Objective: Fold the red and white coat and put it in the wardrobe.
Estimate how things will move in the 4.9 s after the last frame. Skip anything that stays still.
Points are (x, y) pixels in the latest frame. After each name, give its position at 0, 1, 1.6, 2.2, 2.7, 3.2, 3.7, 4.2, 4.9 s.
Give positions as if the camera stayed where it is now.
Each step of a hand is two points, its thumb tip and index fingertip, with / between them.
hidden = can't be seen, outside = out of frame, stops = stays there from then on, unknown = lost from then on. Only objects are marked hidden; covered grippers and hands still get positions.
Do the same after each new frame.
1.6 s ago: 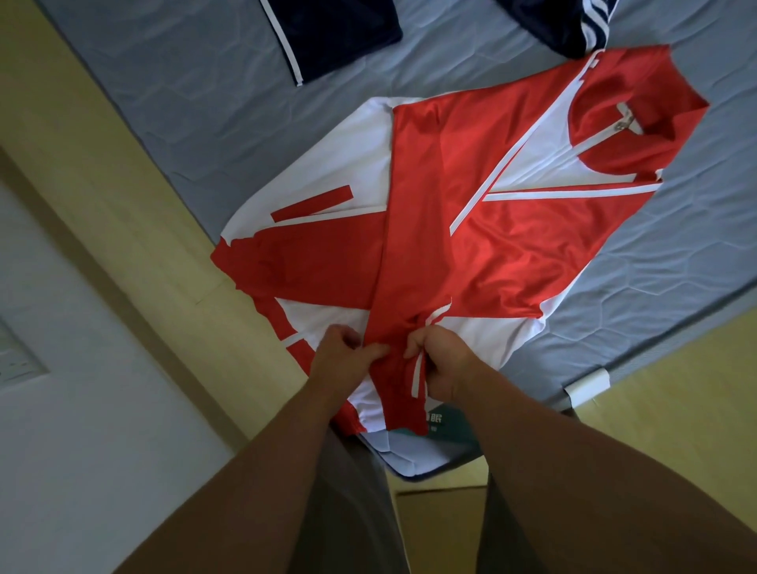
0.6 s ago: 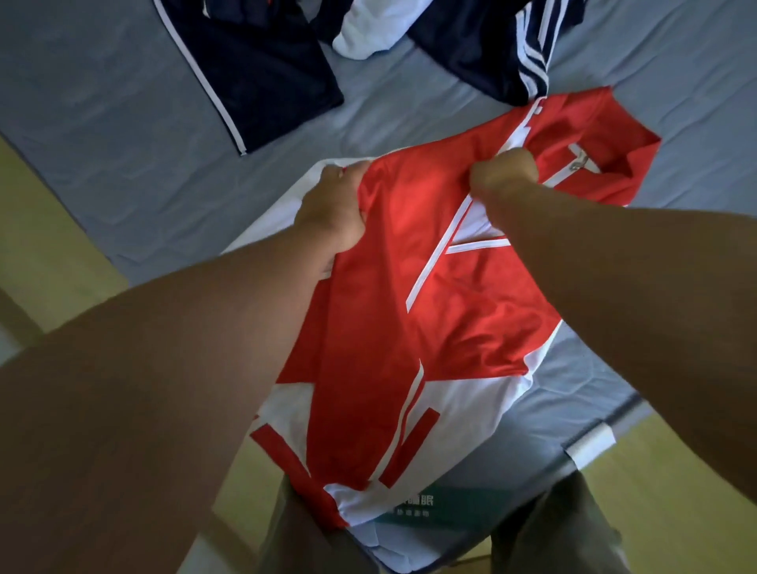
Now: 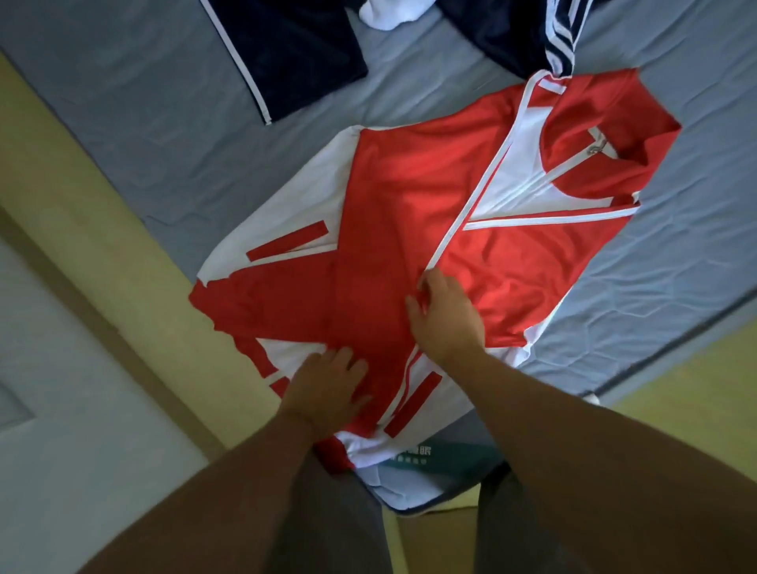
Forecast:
red and white zip jacket: (414, 266) (448, 275) (486, 262) (370, 301) (365, 301) (366, 299) (394, 299) (406, 298) (475, 234)
left hand: (368, 391)/(360, 371) (540, 109)/(519, 81) (566, 49)/(565, 50) (274, 275)/(293, 253) (306, 278)/(263, 260) (297, 309)/(263, 285) (394, 191)/(410, 150) (381, 183)/(385, 153) (421, 76)/(425, 58)
right hand: (410, 298)/(418, 288) (617, 200)/(607, 218) (652, 191)/(659, 201) (343, 386)/(356, 369) (347, 390)/(358, 364) (393, 382)/(381, 360) (487, 339)/(492, 316) (517, 358)/(512, 347) (651, 256)/(651, 238)

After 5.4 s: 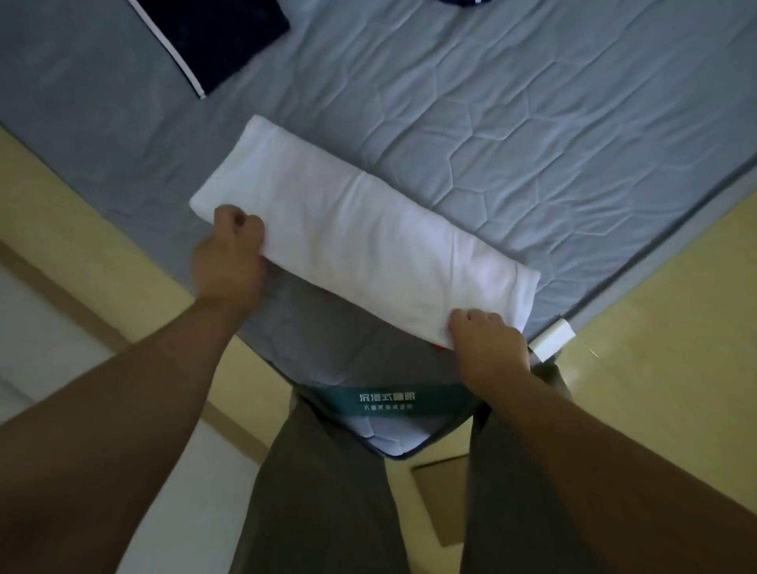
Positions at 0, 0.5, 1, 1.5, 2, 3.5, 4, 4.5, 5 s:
red and white zip jacket: (367, 231) (366, 244) (374, 258) (363, 193) (365, 181) (373, 220) (382, 220) (381, 237) (390, 270)
left hand: (244, 255)/(249, 241) (263, 192)/(276, 162) (269, 181)/(273, 172) (166, 182)/(176, 170) (255, 289)/(263, 274) (305, 186)/(295, 184) (256, 90)/(265, 103) (278, 184)/(271, 141) (297, 240)/(311, 218)
right hand: (459, 353)/(455, 325) (475, 271)/(482, 237) (505, 288)/(497, 280) (529, 168)/(518, 164) (541, 222)/(530, 200) (418, 177)/(414, 163) outside (452, 109)/(453, 54) (464, 207)/(458, 156)

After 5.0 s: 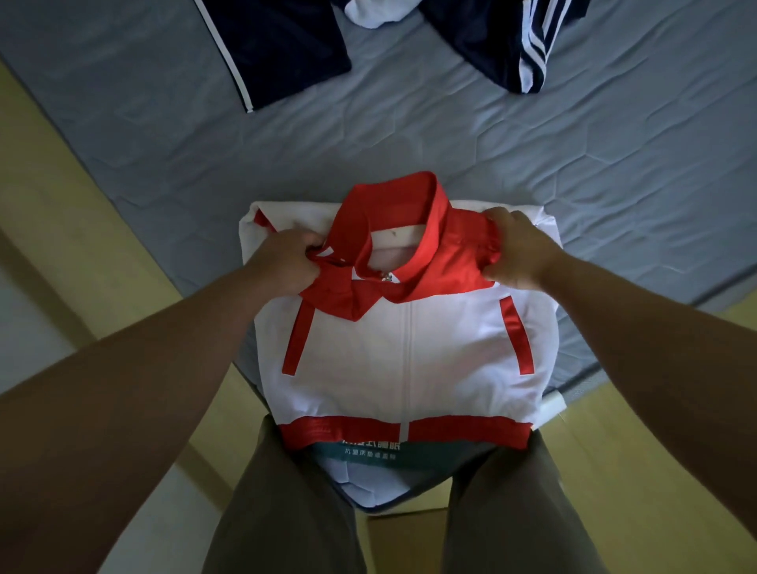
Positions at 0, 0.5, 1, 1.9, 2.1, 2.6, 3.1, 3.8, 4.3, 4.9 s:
red and white zip jacket: (402, 314) (402, 316) (401, 321) (399, 327) (398, 334) (401, 333) (401, 330) (403, 346) (403, 341) (404, 331)
left hand: (314, 268)/(332, 248) (331, 285)/(338, 256) (337, 334)/(314, 299) (341, 432)/(331, 418) (346, 361)/(324, 330) (346, 370)/(355, 360) (301, 263)/(306, 248) (268, 400)/(287, 386) (299, 320)/(303, 292) (306, 327)/(296, 309)
right hand: (484, 267)/(485, 219) (468, 278)/(477, 233) (475, 320)/(493, 296) (469, 427)/(470, 396) (449, 348)/(458, 306) (457, 368)/(445, 345) (514, 280)/(510, 260) (512, 382)/(496, 363) (504, 325)/(496, 275) (515, 325)/(513, 304)

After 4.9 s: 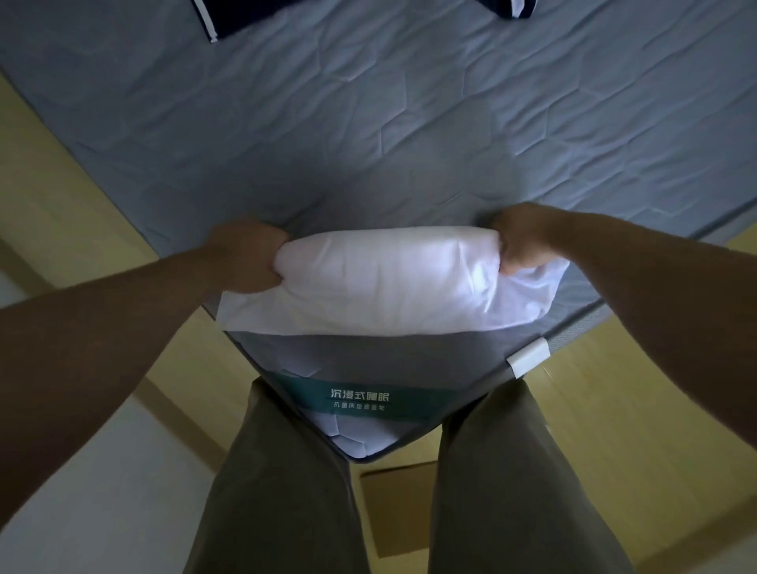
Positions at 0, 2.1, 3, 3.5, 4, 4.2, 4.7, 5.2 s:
red and white zip jacket: (390, 282) (384, 238) (260, 302) hidden hidden hidden hidden hidden
left hand: (288, 278)/(278, 262) (360, 235)/(378, 240) (291, 252)/(275, 252) unknown
right hand: (503, 271)/(501, 252) (353, 218)/(359, 242) (312, 351)/(311, 384) unknown

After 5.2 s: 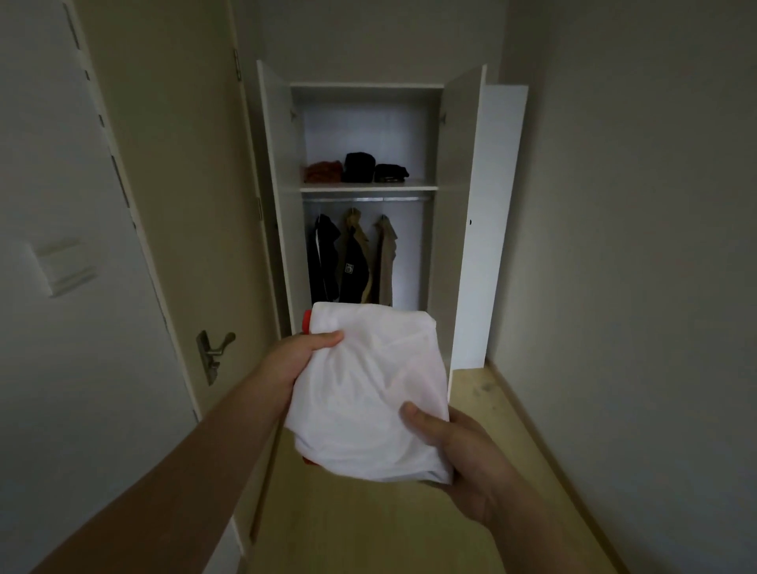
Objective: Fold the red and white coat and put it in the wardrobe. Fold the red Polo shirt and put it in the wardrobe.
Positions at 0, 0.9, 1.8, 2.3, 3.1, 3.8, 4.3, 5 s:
red and white zip jacket: (370, 391) (392, 201) (401, 168) (411, 171) (413, 172) (410, 169) hidden hidden
left hand: (348, 336)/(346, 340) (378, 190)/(379, 195) (394, 161)/(395, 166) (407, 167)/(398, 167) (416, 178)/(413, 169) (433, 206)/(431, 208) (461, 285)/(457, 288) (614, 542)/(594, 527)
right hand: (400, 411)/(399, 408) (412, 210)/(413, 213) (417, 173)/(420, 176) (426, 174)/(428, 169) (419, 187)/(423, 186) (448, 206)/(446, 212) (467, 292)/(458, 302) outside

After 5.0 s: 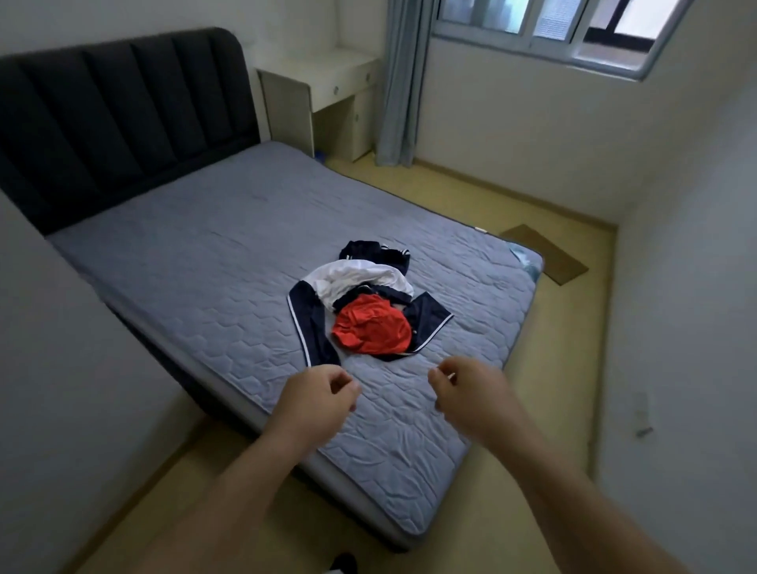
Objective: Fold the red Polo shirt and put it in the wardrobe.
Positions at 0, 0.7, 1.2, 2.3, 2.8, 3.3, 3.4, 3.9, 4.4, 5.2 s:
red polo shirt: (371, 325) (371, 325) (371, 325) (390, 309) (397, 280) (398, 254) (399, 256) (419, 293) (437, 250) (441, 274)
left hand: (357, 382)/(355, 401) (414, 313)/(417, 311) (415, 344)/(416, 339) (423, 272)/(417, 261) (413, 237)/(412, 224) (400, 178)/(414, 161) (401, 166)/(410, 159) (440, 279)/(452, 259) (428, 288)/(438, 287) (424, 303)/(438, 290)
right hand: (431, 368)/(434, 391) (444, 307)/(448, 311) (407, 321)/(404, 326) (422, 196)/(426, 213) (451, 141)/(462, 168) (470, 156)/(463, 162) (491, 143)/(475, 180) (516, 139)/(502, 130) (528, 141)/(519, 114) (545, 132)/(541, 107)

